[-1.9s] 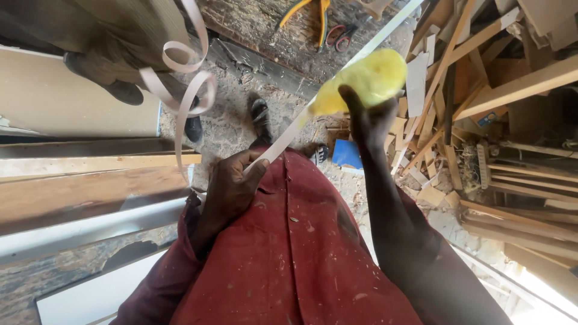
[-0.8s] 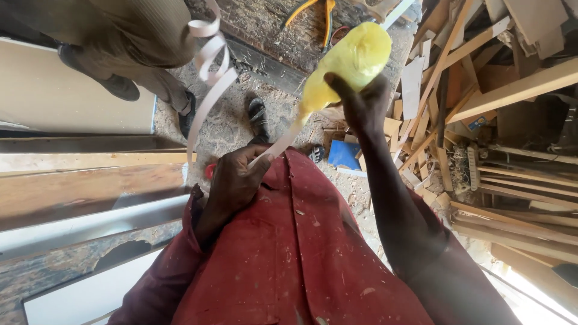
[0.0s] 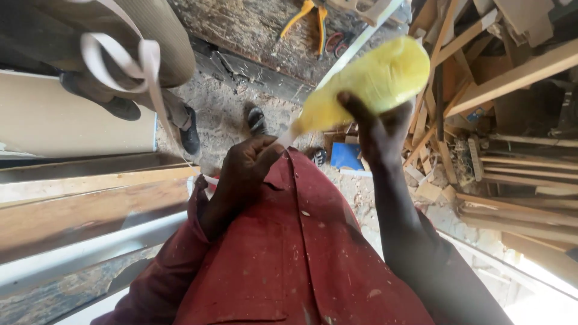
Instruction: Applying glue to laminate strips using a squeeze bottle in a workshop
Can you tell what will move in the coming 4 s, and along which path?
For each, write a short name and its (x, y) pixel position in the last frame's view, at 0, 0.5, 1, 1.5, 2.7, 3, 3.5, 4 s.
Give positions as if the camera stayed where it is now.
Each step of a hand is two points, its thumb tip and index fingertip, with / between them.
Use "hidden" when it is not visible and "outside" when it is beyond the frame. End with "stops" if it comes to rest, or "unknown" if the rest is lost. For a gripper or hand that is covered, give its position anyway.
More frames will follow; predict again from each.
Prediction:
yellow glue squeeze bottle: (366, 86) (394, 92) (406, 102) (421, 104) (456, 199) (441, 210) (496, 175) (448, 153)
long white laminate strip: (284, 140) (299, 145) (302, 141) (317, 144) (439, 100) (420, 157) (363, 152) (342, 191)
left hand: (280, 148)/(284, 149) (295, 151)/(304, 159) (297, 147)/(305, 155) (305, 156)/(313, 97) (450, 140)/(444, 144) (433, 176)/(430, 183) (355, 167)/(351, 179) (342, 198)/(337, 205)
right hand: (328, 90)/(355, 74) (362, 92)/(399, 70) (375, 106)/(437, 78) (380, 113)/(449, 81) (456, 185)/(447, 187) (438, 201)/(433, 191) (490, 167)/(512, 161) (413, 141)/(454, 121)

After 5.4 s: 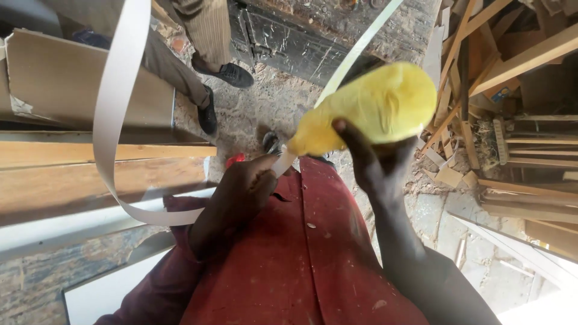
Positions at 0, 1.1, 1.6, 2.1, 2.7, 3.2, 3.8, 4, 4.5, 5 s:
yellow glue squeeze bottle: (366, 110) (399, 99) (376, 159) (457, 200) (537, 204) (483, 235) (457, 208) (515, 201) (469, 226) (489, 231)
long white laminate strip: (284, 162) (284, 138) (370, 65) (411, 130) (451, 197) (448, 191) (396, 193) (393, 223) (375, 253) (385, 255)
left hand: (272, 172)/(275, 185) (267, 158)/(267, 100) (373, 84)/(353, 43) (291, 149)/(276, 152) (281, 235)/(282, 240) (441, 203)/(450, 190) (394, 209)/(390, 210) (379, 242)/(380, 241) (378, 260)/(374, 267) (381, 266)/(375, 283)
right hand: (337, 118)/(375, 88) (374, 97)/(410, 86) (393, 158)/(373, 140) (457, 191)/(448, 183) (552, 192)/(533, 190) (471, 216)/(474, 211) (466, 209)/(457, 188) (512, 203)/(534, 186) (442, 232)/(498, 202) (459, 237)/(515, 205)

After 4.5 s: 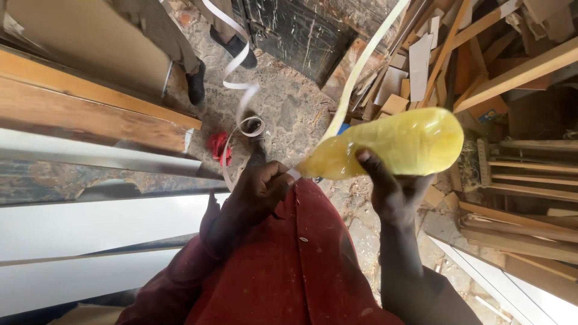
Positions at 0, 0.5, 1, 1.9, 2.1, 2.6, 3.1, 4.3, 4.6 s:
yellow glue squeeze bottle: (384, 144) (400, 145) (433, 148) (470, 178) (487, 157) (486, 131) (472, 120) (407, 70) (367, 53)
long white laminate strip: (294, 174) (300, 173) (333, 178) (352, 178) (352, 177) (353, 152) (344, 129) (303, 86) (283, 75)
left hand: (293, 179)/(291, 191) (294, 183)/(285, 202) (316, 190)/(316, 200) (341, 181)/(334, 203) (339, 183)/(331, 203) (336, 157)/(326, 173) (326, 134)/(329, 154) (289, 89)/(294, 109) (273, 75)/(270, 96)
right hand: (358, 149)/(413, 117) (371, 150)/(426, 118) (411, 151)/(472, 127) (430, 177)/(520, 151) (460, 150)/(549, 140) (440, 128)/(555, 110) (400, 143)/(495, 119) (365, 77)/(460, 26) (330, 61)/(421, 9)

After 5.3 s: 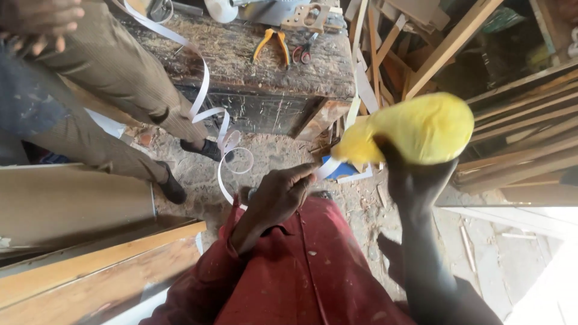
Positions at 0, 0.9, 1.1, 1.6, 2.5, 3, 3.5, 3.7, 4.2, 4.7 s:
yellow glue squeeze bottle: (406, 130) (410, 124) (425, 108) (426, 95) (416, 124) (432, 114) (437, 107) (430, 101) (433, 108) (430, 106)
long white laminate strip: (327, 168) (335, 147) (341, 144) (352, 144) (336, 163) (344, 157) (353, 158) (351, 157) (344, 154) (343, 147)
left hand: (308, 180)/(319, 171) (325, 145)/(334, 155) (328, 155)/(337, 167) (341, 157)/(349, 167) (333, 162)/(339, 175) (342, 165)/(341, 183) (347, 168)/(344, 185) (340, 166)/(335, 186) (332, 159)/(332, 179) (331, 158)/(332, 173)
right hand: (380, 148)/(439, 113) (385, 138)/(442, 96) (400, 117)/(457, 76) (400, 112)/(440, 84) (386, 135)/(431, 95) (402, 128)/(456, 91) (407, 115)/(471, 88) (396, 112)/(418, 98) (410, 123)/(456, 92) (406, 118)/(454, 84)

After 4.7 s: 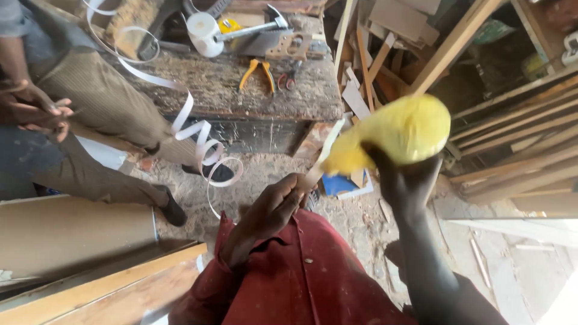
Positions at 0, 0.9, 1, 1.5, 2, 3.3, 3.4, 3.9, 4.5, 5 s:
yellow glue squeeze bottle: (390, 135) (380, 139) (382, 132) (377, 134) (378, 138) (384, 130) (391, 118) (397, 118) (386, 139) (392, 130)
right hand: (368, 147)/(412, 113) (352, 150)/(389, 111) (359, 146)/(402, 108) (349, 148)/(395, 108) (350, 146)/(395, 107) (357, 144)/(396, 112) (364, 132)/(399, 107) (371, 134)/(399, 111) (359, 153)/(402, 113) (362, 142)/(415, 105)

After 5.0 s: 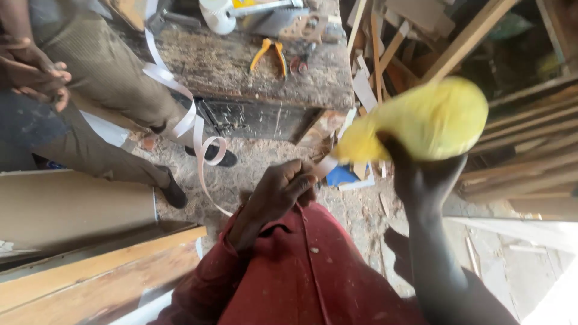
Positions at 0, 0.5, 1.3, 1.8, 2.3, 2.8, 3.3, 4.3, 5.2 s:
yellow glue squeeze bottle: (415, 123) (411, 111) (414, 112) (412, 113) (405, 107) (415, 106) (418, 104) (392, 104) (389, 144)
long white laminate strip: (324, 166) (325, 166) (326, 167) (318, 165) (321, 169) (320, 166) (327, 168) (315, 163) (314, 174)
right hand: (383, 134)/(443, 98) (383, 127)/(411, 105) (382, 125)/(410, 107) (384, 127)/(412, 105) (376, 121)/(404, 101) (385, 115)/(400, 109) (384, 114)/(397, 116) (372, 164)/(424, 121) (359, 160)/(424, 112)

